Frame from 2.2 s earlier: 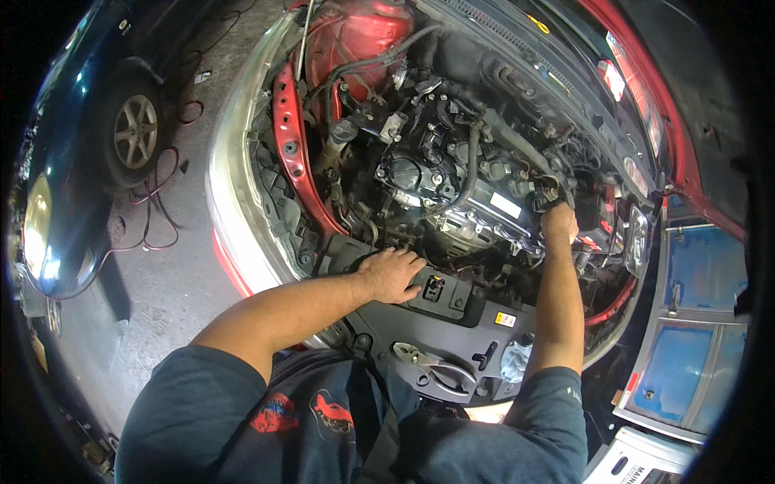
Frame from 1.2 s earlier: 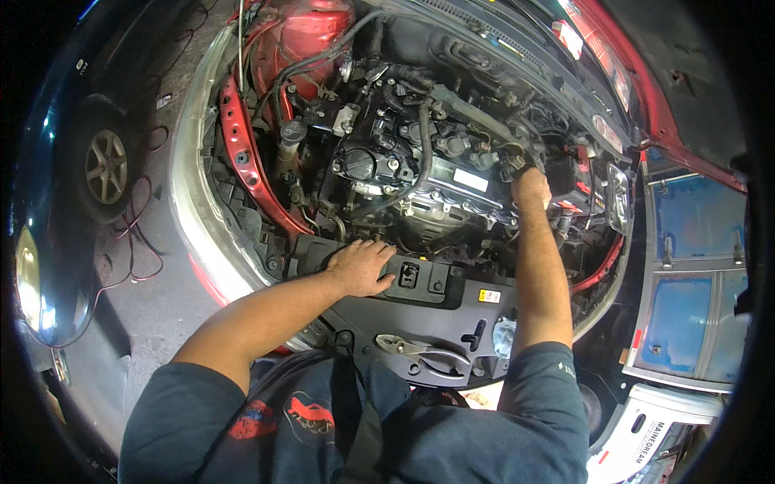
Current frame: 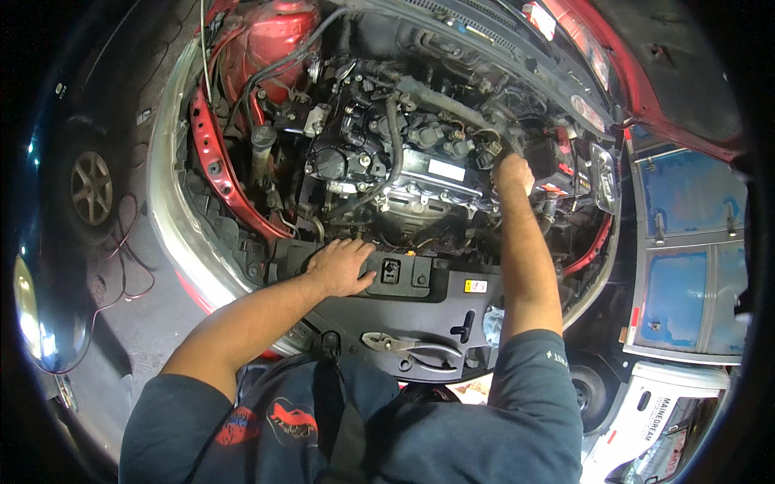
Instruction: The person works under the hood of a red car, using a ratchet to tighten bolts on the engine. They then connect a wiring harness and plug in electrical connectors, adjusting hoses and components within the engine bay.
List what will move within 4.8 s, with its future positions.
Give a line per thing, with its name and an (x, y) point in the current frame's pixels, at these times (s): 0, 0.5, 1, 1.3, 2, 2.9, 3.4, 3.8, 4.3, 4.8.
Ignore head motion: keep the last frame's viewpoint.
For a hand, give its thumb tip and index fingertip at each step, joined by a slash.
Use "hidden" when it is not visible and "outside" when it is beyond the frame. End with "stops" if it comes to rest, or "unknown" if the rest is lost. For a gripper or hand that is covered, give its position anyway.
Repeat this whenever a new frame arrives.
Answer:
left hand: (371, 275)/(368, 247) (368, 275)/(366, 248) (367, 271)/(364, 245) (368, 272)/(365, 245) (374, 263)/(371, 237) (366, 248)/(366, 224) (343, 257)/(343, 233) (334, 244)/(324, 233) (330, 248)/(320, 244) (341, 245)/(332, 241)
right hand: (505, 164)/(506, 166) (503, 164)/(502, 167) (500, 162)/(499, 163) (495, 162)/(497, 163) (461, 417)/(461, 417) (408, 460)/(404, 468) (442, 459)/(437, 459) (530, 338)/(528, 337) (592, 183)/(595, 184) (587, 170)/(595, 176)

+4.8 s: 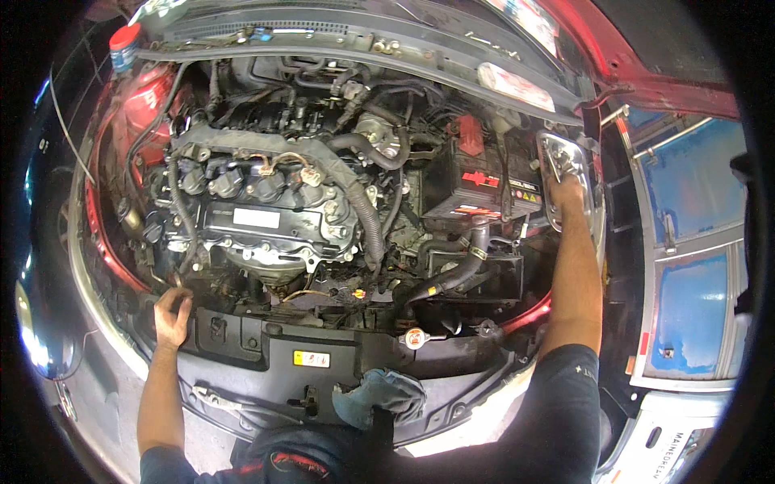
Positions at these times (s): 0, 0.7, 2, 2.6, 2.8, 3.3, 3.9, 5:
chrome ratchet wrench: (561, 169) (545, 250) outside outside outside (375, 182) (393, 166) (413, 203)
socket extension bar: hidden (545, 227) (182, 409) (234, 453) (245, 452) (352, 170) (370, 163) (368, 164)
left hand: (187, 299)/(186, 295) (286, 371)/(283, 352) (179, 428)/(196, 421) (215, 459)/(228, 451) (230, 456)/(237, 460) (347, 190)/(358, 168) (362, 174)/(367, 160) (384, 181)/(391, 160)
right hand: (548, 175)/(564, 181) (531, 274)/(530, 284) outside/(271, 454) outside/(256, 478) (258, 480)/(256, 477) (341, 187)/(376, 147) (382, 171)/(378, 127) (369, 170)/(385, 168)

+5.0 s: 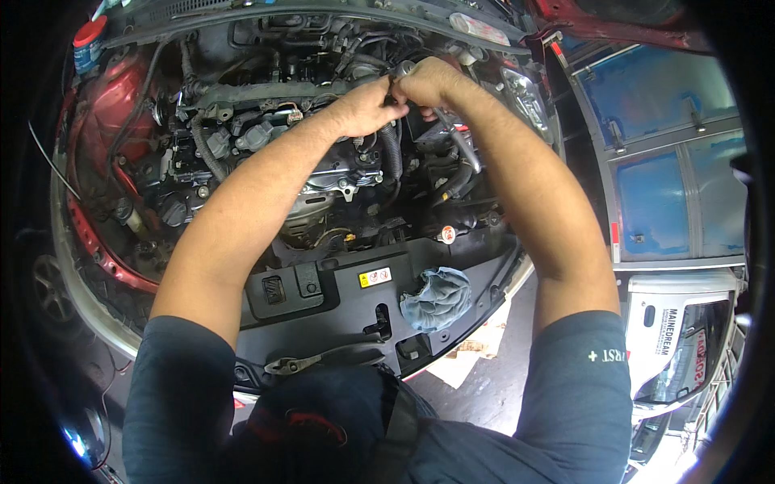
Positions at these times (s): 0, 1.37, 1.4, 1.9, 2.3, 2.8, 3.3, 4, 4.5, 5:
chrome ratchet wrench: (443, 117) (410, 81) (410, 80) (407, 82) (429, 89) (432, 98) (385, 68) (319, 86) (339, 99) (316, 90)
socket extension bar: (390, 97) (376, 107) (376, 106) (384, 96) (393, 97) (374, 93) (346, 87) (302, 105) stops
left hand: (405, 108)/(402, 93) (398, 148)/(392, 156) (399, 151)/(392, 157) (409, 111)/(393, 84) (409, 98)/(402, 86) (418, 61)/(415, 83) (376, 24)/(383, 54) (281, 41)/(322, 59) (273, 45)/(305, 74) (285, 50)/(309, 83)
right hand: (399, 99)/(407, 97) (403, 91)/(407, 78) (404, 91)/(406, 76) (397, 97)/(407, 91) (411, 97)/(432, 89) (415, 102)/(442, 118) (382, 78)/(397, 79) (326, 101)/(330, 71) (304, 113)/(308, 88) (298, 100)/(291, 82)

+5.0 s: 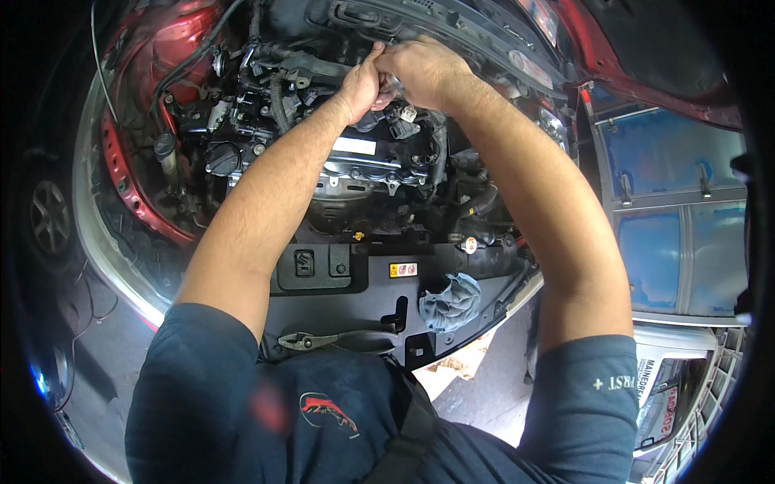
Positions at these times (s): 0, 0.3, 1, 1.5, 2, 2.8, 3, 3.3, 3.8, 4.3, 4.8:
chrome ratchet wrench: (400, 87) (393, 82) (428, 99) (425, 98) (364, 86) (338, 72) (339, 75) (397, 104) (393, 108) (395, 103) (351, 69)
socket extension bar: (383, 93) hidden hidden hidden (315, 93) (327, 85) (330, 84) (324, 88) (319, 82) (323, 82) (332, 82)
left hand: (378, 42)/(391, 78) (374, 39)/(392, 77) (399, 61)/(399, 70) (401, 56)/(403, 74) (335, 25)/(349, 52) (323, 56)/(335, 52) (328, 65)/(338, 66) (344, 87)/(336, 69) (331, 83)/(322, 69) (336, 88)/(334, 74) (338, 88)/(337, 77)
right hand: (383, 90)/(377, 73) (379, 93)/(390, 83) (426, 112)/(450, 124) (423, 114)/(447, 127) (369, 112)/(383, 105) (332, 76)/(345, 64) (338, 91)/(350, 76) (333, 87)/(349, 85) (326, 91)/(338, 83) (329, 89)/(342, 82) (344, 81)/(349, 62)

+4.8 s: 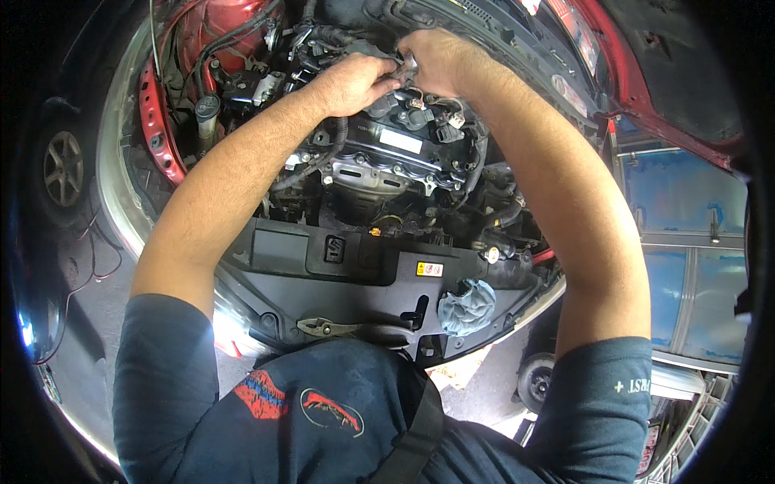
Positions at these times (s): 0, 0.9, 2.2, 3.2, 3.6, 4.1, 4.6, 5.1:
chrome ratchet wrench: (414, 68) (430, 63) (365, 40) (374, 49) (405, 49) (391, 39) (419, 54) (408, 65)
socket extension bar: (391, 76) hidden (321, 69) hidden hidden (368, 46) (361, 67) (354, 89)
left hand: (398, 83)/(397, 72) (418, 26)/(428, 51) outside/(361, 10) (346, 33)/(361, 43) (354, 40)/(373, 51) (345, 41)/(365, 60) (383, 19)/(395, 35) (374, 31)/(392, 48)
right hand: (406, 77)/(412, 60) (429, 75)/(445, 75) (367, 57)/(372, 37) (378, 64)/(371, 49) (375, 49)/(385, 47) (378, 51)/(381, 38) (401, 61)/(443, 67) (389, 70)/(433, 99)

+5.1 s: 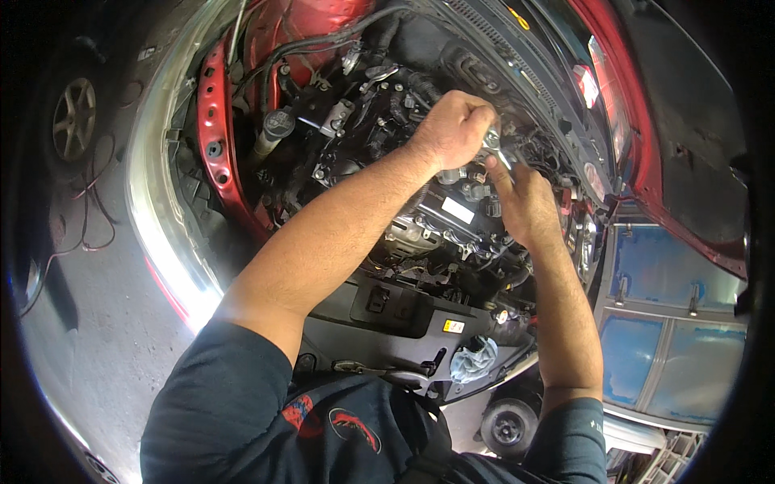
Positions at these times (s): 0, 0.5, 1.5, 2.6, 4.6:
chrome ratchet wrench: (503, 157) (483, 183) (458, 392) (578, 227) hidden
socket extension bar: (451, 166) (440, 187) (448, 381) hidden hidden
left hand: (486, 116)/(491, 133) (474, 132)/(471, 144) (475, 342)/(470, 340) (608, 376)/(601, 372) (252, 452)/(245, 432)
right hand: (488, 159)/(509, 190) (489, 192)/(485, 186) (473, 369)/(449, 367) (576, 233)/(583, 229) unknown

